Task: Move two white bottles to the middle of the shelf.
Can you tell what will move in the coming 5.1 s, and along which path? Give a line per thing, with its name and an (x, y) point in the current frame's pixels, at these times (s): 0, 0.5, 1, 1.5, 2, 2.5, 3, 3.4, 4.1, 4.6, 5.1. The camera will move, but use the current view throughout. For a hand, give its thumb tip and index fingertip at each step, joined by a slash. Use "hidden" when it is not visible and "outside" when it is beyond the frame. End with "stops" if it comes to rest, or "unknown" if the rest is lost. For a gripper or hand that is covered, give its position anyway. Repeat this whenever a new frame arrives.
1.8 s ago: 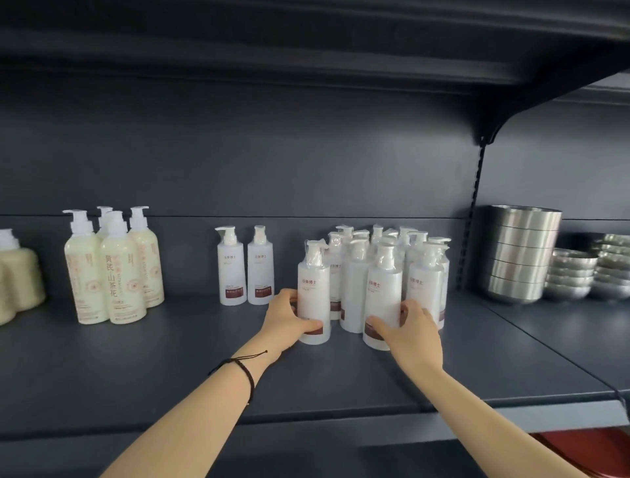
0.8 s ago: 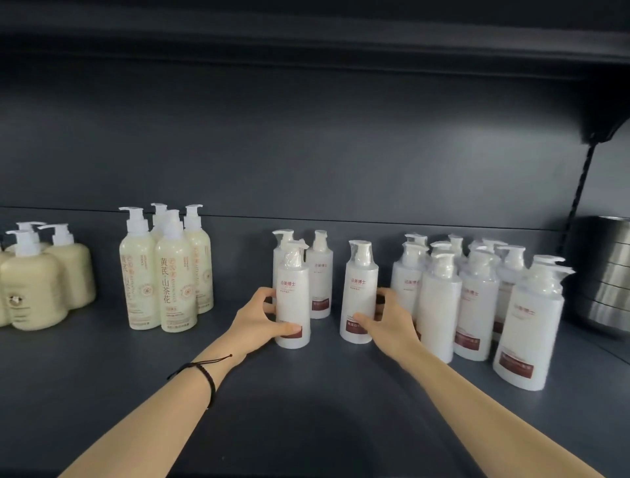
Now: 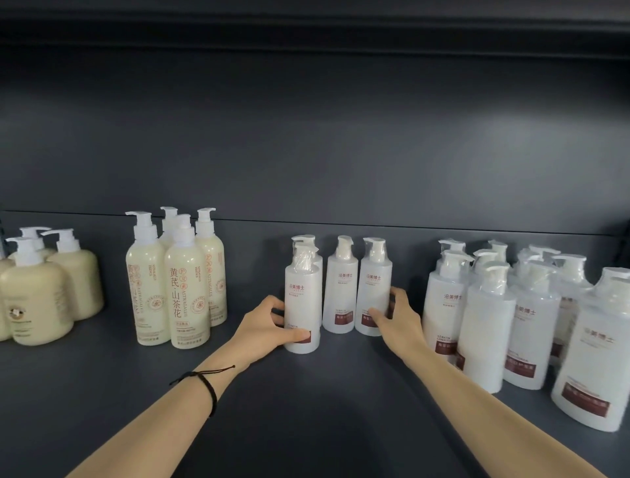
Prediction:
white pump bottle with maroon label: (374, 293) (375, 292) (373, 257) stops
white pump bottle with maroon label: (485, 333) (485, 333) (485, 333) (485, 333) (490, 336) (465, 345) (365, 317) (354, 303) (352, 308) (352, 298) (352, 298)
white pump bottle with maroon label: (598, 358) (598, 358) (598, 358) (598, 358) (595, 358) (524, 358) (407, 325) (390, 309) (389, 307) stops
left hand: (310, 334)/(290, 311) (315, 331)/(289, 313) (360, 385)/(345, 357) (508, 394)/(489, 339) (506, 361)/(465, 308) (480, 382)/(448, 337) (383, 344)/(357, 324) (366, 327)/(345, 303) (342, 320)/(330, 317) (454, 391)/(431, 361) (468, 340)/(451, 288)
right hand: (373, 310)/(388, 287) (371, 330)/(384, 307) (444, 401)/(447, 363) (622, 411)/(627, 380) (578, 374)/(606, 353) (511, 379)/(526, 359) (398, 345)/(416, 319) (384, 326)/(397, 302) (390, 350)/(395, 316) (529, 394)/(516, 363) (563, 377)/(566, 346)

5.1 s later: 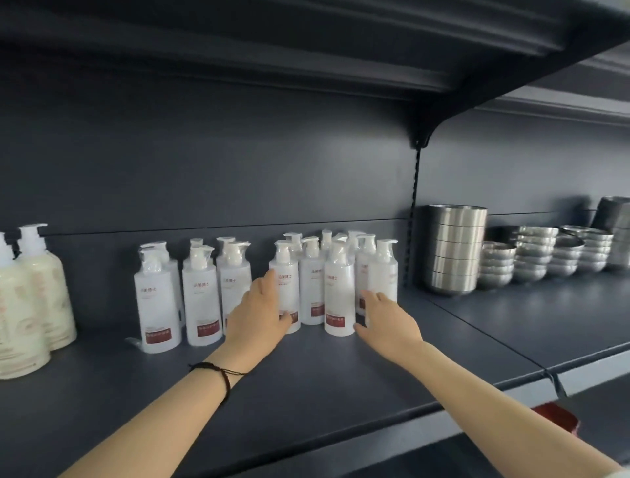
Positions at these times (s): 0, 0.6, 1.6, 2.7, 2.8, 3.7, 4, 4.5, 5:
white pump bottle with maroon label: (285, 289) (286, 292) (159, 328) (146, 319) stops
white pump bottle with maroon label: (340, 295) (337, 295) (204, 319) (198, 312) stops
white pump bottle with maroon label: (311, 285) (311, 285) (311, 285) (311, 285) (311, 285) (317, 281) (316, 283) (297, 298) (226, 337)
white pump bottle with maroon label: (383, 280) (383, 280) (383, 280) (383, 280) (383, 280) (381, 290) (380, 290) (353, 298) (273, 313)
left hand: (289, 307)/(276, 269) (292, 306)/(277, 283) (164, 342)/(157, 308) (183, 364)/(179, 358) (220, 375)/(215, 356) (326, 294)/(300, 270) (332, 290)/(307, 278) (312, 305)/(286, 291) (245, 346)/(215, 322)
right hand: (355, 320)/(359, 299) (328, 303)/(342, 290) (204, 332)/(212, 302) (244, 348)/(250, 337) (272, 350)/(277, 334) (385, 313)/(386, 285) (382, 313)/(382, 291) (354, 324)/(361, 302) (269, 344)/(287, 317)

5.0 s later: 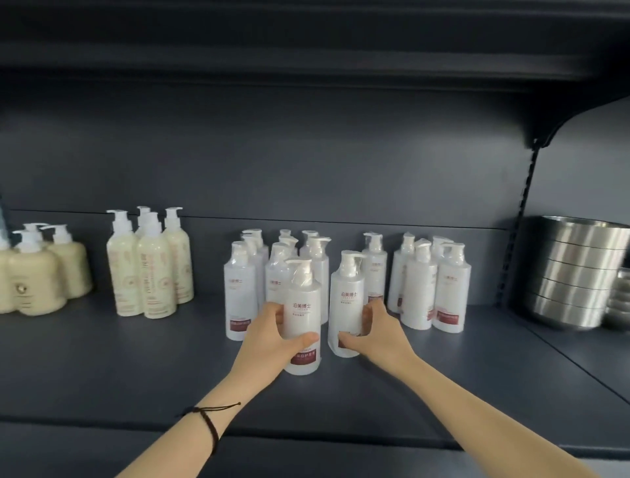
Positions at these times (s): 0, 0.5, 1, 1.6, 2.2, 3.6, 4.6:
white pump bottle with maroon label: (301, 321) (248, 322) (235, 314) stops
white pump bottle with maroon label: (345, 309) (316, 300) stops
white pump bottle with maroon label: (418, 291) (418, 291) (418, 291) (418, 291) (418, 291) (418, 296) (281, 332)
white pump bottle with maroon label: (451, 293) (451, 293) (451, 293) (451, 293) (451, 293) (451, 296) (339, 329)
left hand: (316, 333)/(294, 307) (260, 333)/(240, 309) (245, 323)/(230, 301) (241, 334)/(223, 321) (343, 363)/(339, 337) (427, 307)/(413, 282) (290, 345)/(270, 301)
right hand: (338, 337)/(358, 315) (305, 325)/(331, 310) (304, 323)/(329, 309) (318, 334)/(327, 315) (399, 363)/(399, 336) (442, 303)/(453, 288) (327, 341)/(351, 309)

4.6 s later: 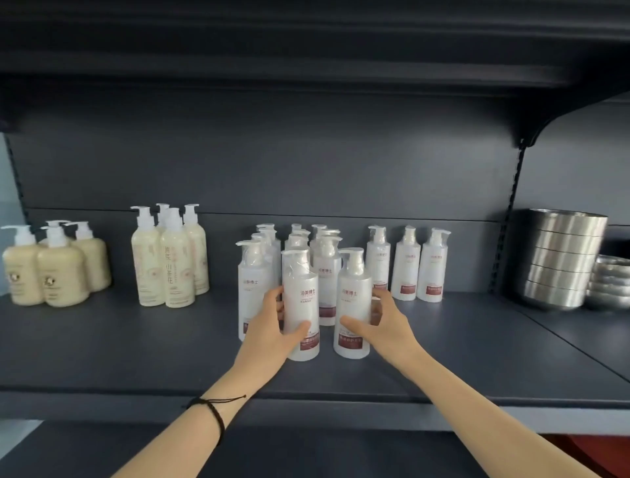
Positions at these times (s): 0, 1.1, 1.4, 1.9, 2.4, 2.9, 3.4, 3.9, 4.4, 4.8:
white pump bottle with maroon label: (301, 310) (296, 297) stops
white pump bottle with maroon label: (352, 309) (331, 298) (331, 293) stops
white pump bottle with maroon label: (406, 267) (406, 267) (406, 267) (406, 267) (406, 267) (415, 263) (416, 273) (409, 294) (338, 319) (256, 323)
white pump bottle with maroon label: (432, 269) (432, 269) (432, 269) (432, 269) (432, 269) (442, 264) (448, 271) (441, 292) (382, 319) (340, 319)
left hand: (311, 321)/(290, 284) (293, 311)/(280, 276) (314, 327)/(313, 316) (405, 314)/(401, 301) (419, 274)/(405, 254) (421, 264)/(401, 242) (426, 272)/(411, 261) (421, 299)/(402, 274) (351, 326)/(326, 293) (266, 330)/(242, 298)
right hand: (342, 318)/(362, 291) (322, 315)/(346, 293) (353, 320)/(362, 315) (431, 322)/(426, 300) (441, 283)/(447, 269) (427, 275)/(435, 263) (435, 283)/(442, 268) (426, 307)/(429, 291) (371, 335)/(377, 312) (329, 331)/(350, 303)

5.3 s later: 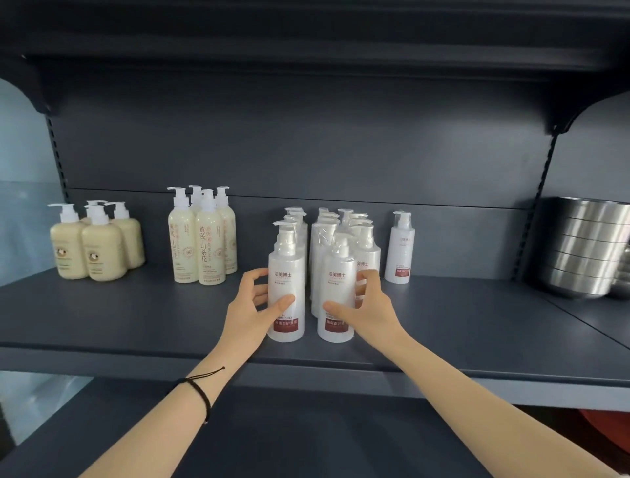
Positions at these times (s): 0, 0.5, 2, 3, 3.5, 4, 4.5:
white pump bottle with maroon label: (400, 251) (400, 251) (403, 255) (388, 295) (367, 294) stops
left hand: (293, 296)/(270, 269) (299, 293)/(278, 268) (300, 260)/(286, 250) (307, 312)/(285, 283) (305, 310)/(284, 282) (315, 300)/(296, 265) (300, 303)/(288, 276)
right hand: (325, 302)/(352, 274) (328, 297)/(343, 279) (393, 246)/(403, 249) (380, 284)/(392, 276) (357, 283)/(373, 273) (348, 293)/(371, 260) (354, 299)/(359, 280)

